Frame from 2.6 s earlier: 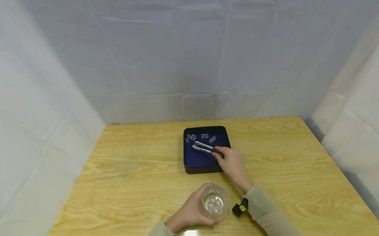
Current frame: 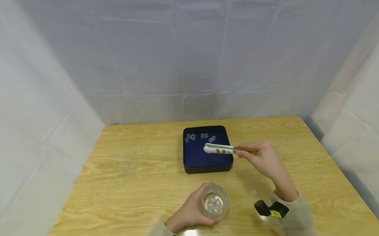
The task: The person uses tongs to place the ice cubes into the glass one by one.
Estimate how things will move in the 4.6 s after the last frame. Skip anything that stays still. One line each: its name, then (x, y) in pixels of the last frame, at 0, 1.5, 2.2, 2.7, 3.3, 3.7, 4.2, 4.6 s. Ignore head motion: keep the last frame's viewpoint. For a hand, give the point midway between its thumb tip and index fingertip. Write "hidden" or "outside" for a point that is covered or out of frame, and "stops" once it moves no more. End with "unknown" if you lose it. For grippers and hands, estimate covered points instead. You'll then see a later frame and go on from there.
white tongs with brown spots: (229, 150) (236, 183) (235, 185) (236, 185) (235, 180) (236, 169) (234, 156) (231, 146)
clear ice cube: (207, 147) (212, 189) (212, 195) hidden hidden hidden hidden hidden
right hand: (229, 149) (235, 178) (234, 181) (234, 180) (234, 175) (235, 165) (234, 154) (233, 147)

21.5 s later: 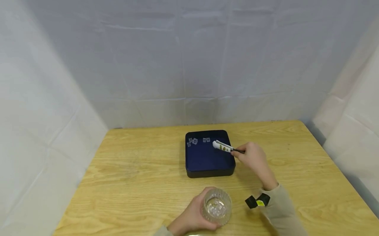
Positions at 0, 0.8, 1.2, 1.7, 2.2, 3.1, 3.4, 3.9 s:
white tongs with brown spots: hidden (238, 152) (244, 160) (247, 179) (243, 196) (237, 195) (238, 194) (237, 184)
clear ice cube: hidden (217, 144) (217, 152) (216, 175) (216, 199) hidden hidden hidden

